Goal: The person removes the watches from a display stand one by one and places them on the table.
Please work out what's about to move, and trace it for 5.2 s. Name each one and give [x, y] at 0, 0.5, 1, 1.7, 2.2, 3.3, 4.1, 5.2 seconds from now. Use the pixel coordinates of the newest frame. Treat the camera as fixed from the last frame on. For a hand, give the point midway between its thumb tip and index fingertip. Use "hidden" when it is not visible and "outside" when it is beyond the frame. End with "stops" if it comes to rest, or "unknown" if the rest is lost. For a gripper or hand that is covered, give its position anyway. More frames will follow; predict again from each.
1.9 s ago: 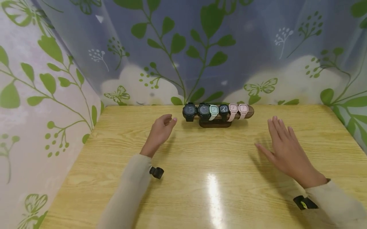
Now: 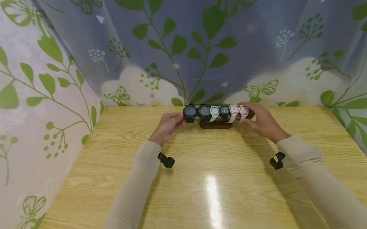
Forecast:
pale pink square watch: [244, 111] [244, 112] [244, 112] [254, 112] [264, 114] [232, 138] [207, 140] [200, 140]
right hand: [238, 113] [237, 113] [237, 113] [245, 113] [256, 116] [229, 136] [206, 138] [200, 139]

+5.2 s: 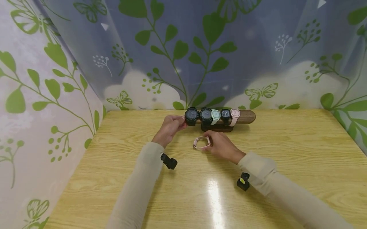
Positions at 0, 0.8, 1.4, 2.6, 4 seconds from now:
pink square watch: [235, 114] [235, 114] [235, 114] [235, 115] [243, 115]
right hand: [202, 142] [215, 140] [251, 132] [229, 117] [237, 115]

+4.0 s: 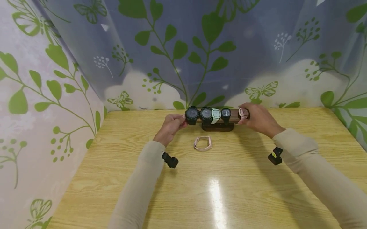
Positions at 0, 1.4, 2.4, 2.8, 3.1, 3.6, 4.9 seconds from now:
pink square watch: [243, 114] [262, 116] [240, 137] [229, 140] [226, 142] stops
right hand: [237, 114] [254, 118] [238, 135] [230, 137] [226, 139] [225, 141] [249, 119]

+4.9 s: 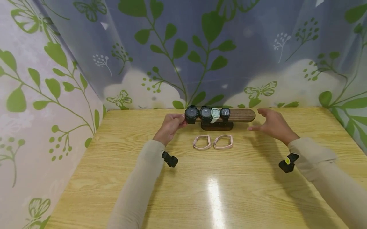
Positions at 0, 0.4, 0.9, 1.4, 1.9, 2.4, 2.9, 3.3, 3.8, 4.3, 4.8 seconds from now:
slim black watch: [225, 114] [225, 114] [225, 114] [225, 113] [228, 113] [239, 114] [248, 114] [255, 114] [263, 120] [255, 132] [247, 137]
right hand: [249, 119] [238, 115] [226, 114] [219, 114] [222, 115] [232, 116] [240, 116] [246, 116] [253, 121] [248, 130] [244, 136]

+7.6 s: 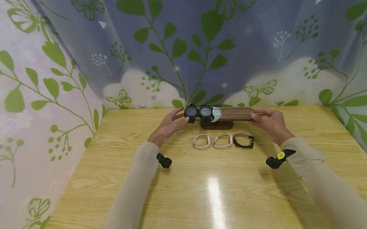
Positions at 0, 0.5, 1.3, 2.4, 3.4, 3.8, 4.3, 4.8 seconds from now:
chunky black sports watch: [191, 113] [191, 113] [182, 114] [188, 133] [234, 154] [243, 159] [250, 161] [250, 161]
left hand: [186, 113] [193, 112] [184, 115] [190, 133] [235, 153] [244, 159] [251, 161] [251, 157]

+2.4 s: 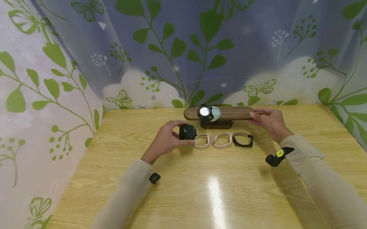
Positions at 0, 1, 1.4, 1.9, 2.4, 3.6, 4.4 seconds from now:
chunky black sports watch: [188, 132] [233, 153] [242, 159] [249, 160] [249, 160] [246, 161] [246, 161]
left hand: [190, 132] [235, 152] [243, 158] [250, 160] [250, 156] [201, 115] [205, 114]

